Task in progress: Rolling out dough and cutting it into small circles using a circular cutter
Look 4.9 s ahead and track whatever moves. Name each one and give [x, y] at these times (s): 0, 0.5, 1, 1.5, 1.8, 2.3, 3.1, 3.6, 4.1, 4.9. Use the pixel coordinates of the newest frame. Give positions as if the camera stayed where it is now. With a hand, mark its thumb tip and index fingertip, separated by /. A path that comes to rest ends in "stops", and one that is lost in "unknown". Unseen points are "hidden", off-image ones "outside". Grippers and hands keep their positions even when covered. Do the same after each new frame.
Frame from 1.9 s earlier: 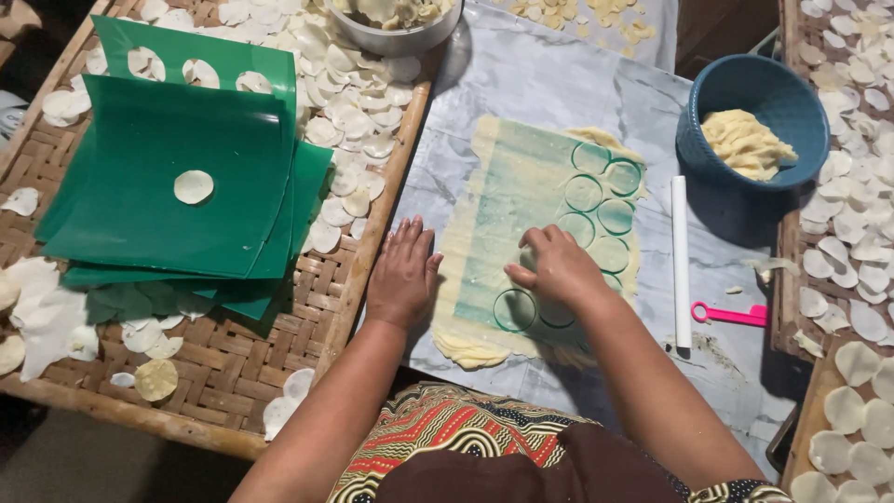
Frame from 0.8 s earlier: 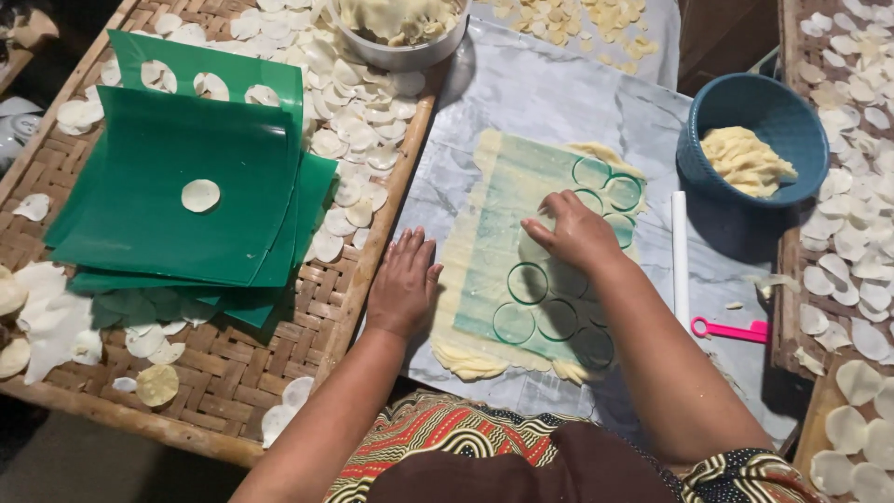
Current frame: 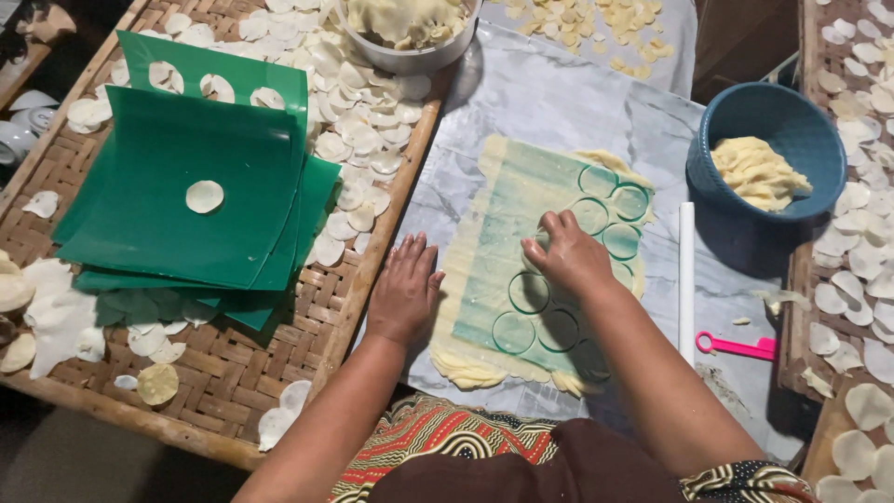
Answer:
clear round cutter cup: [543, 243] [567, 217] [555, 198] [551, 199] [550, 199] [575, 146] [556, 168] [530, 128] [521, 141] [517, 167]
right hand: [524, 244]/[544, 234] [554, 215]/[564, 213] [540, 200]/[556, 193] [535, 200]/[554, 194] [534, 200]/[553, 194] [559, 143]/[575, 142] [544, 164]/[561, 160] [517, 123]/[532, 122] [509, 140]/[523, 133] [503, 168]/[517, 165]

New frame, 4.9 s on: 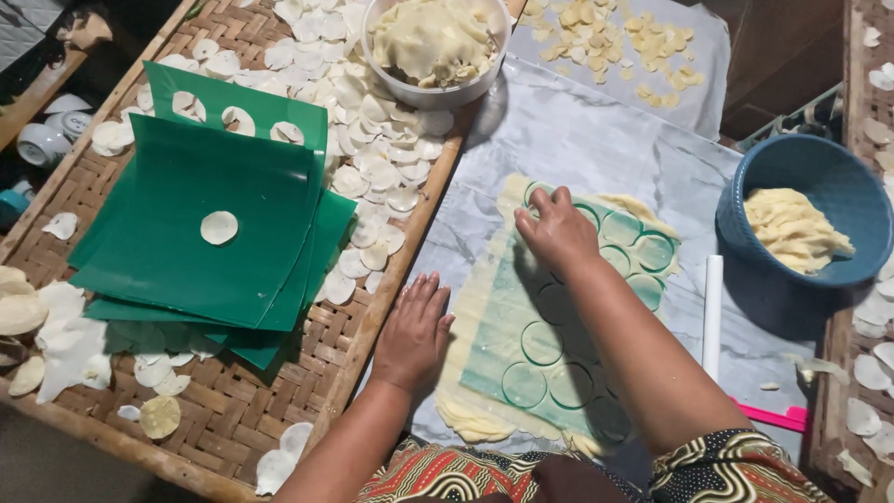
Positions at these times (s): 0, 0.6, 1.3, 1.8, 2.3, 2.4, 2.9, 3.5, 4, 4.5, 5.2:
clear round cutter cup: [534, 214] [541, 210] [521, 256] [531, 267] [504, 302] [504, 303] [515, 310] [477, 347] [474, 358] [668, 484] [735, 493]
excess dough trimmings: hidden hidden hidden hidden hidden hidden hidden hidden hidden [492, 451] [571, 459]
left hand: [456, 316]/[447, 285] [453, 315]/[446, 284] [451, 317]/[444, 287] [453, 318]/[444, 287] [451, 319]/[443, 288] [452, 320]/[443, 290] [451, 321]/[443, 290] [453, 320]/[443, 289] [451, 326]/[443, 296] [456, 373]/[461, 338] [485, 457]/[511, 436]
right hand: [519, 215]/[534, 211] [532, 209]/[541, 206] [506, 255]/[521, 249] [519, 266]/[526, 257] [490, 302]/[504, 292] [490, 303]/[505, 295] [499, 313]/[510, 297] [462, 343]/[479, 333] [456, 366]/[482, 338] [646, 482]/[688, 461] [581, 468]/[590, 456]

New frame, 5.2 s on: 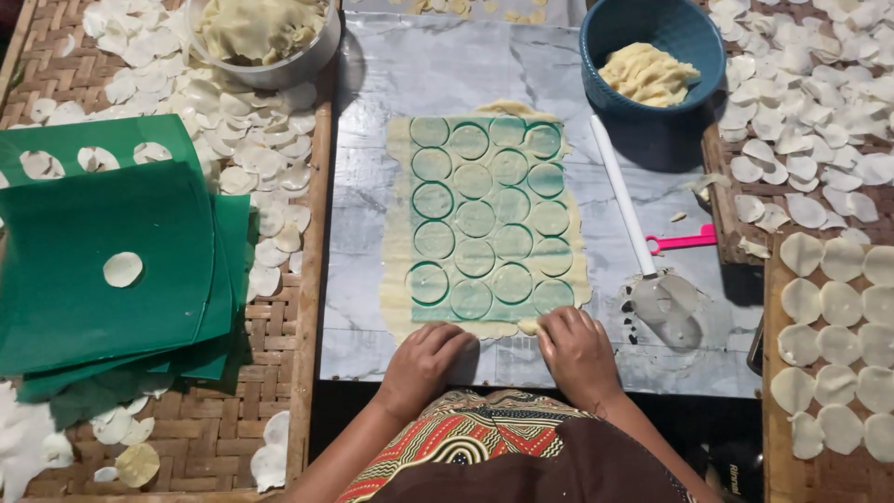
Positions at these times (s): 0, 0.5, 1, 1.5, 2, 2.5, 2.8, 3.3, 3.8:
excess dough trimmings: [520, 328] [512, 340] [494, 359] [482, 349] [478, 349] [460, 341] [457, 335] [349, 298] [380, 233]
left hand: [456, 365]/[469, 337] [512, 334]/[523, 320] [482, 372]/[481, 339] [468, 340]/[478, 324] [470, 345]/[477, 321] [455, 353]/[451, 316] [440, 323]/[451, 308] [314, 306]/[320, 274] [384, 281]/[354, 257]
right hand: [540, 338]/[542, 325] [518, 349]/[515, 341] [520, 341]/[517, 326] [495, 334]/[497, 328] [479, 350]/[475, 347] [495, 321]/[507, 312] [495, 320]/[506, 315] [495, 318]/[496, 310] [392, 230]/[381, 218]

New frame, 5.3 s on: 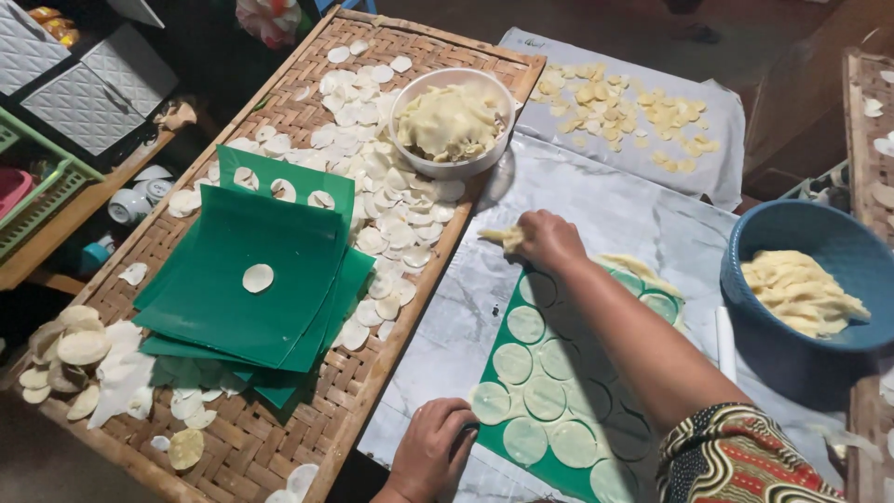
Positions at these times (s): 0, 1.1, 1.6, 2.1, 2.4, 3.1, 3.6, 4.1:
excess dough trimmings: [508, 240] [653, 259] [652, 258] [638, 233] [664, 193] [790, 273] [814, 290] [814, 290]
right hand: [520, 247]/[523, 229] [654, 278]/[677, 252] [645, 271]/[681, 235] [632, 244]/[644, 217] [665, 186]/[674, 165] [788, 276]/[816, 278] [582, 254]/[585, 254] [564, 289]/[567, 275]

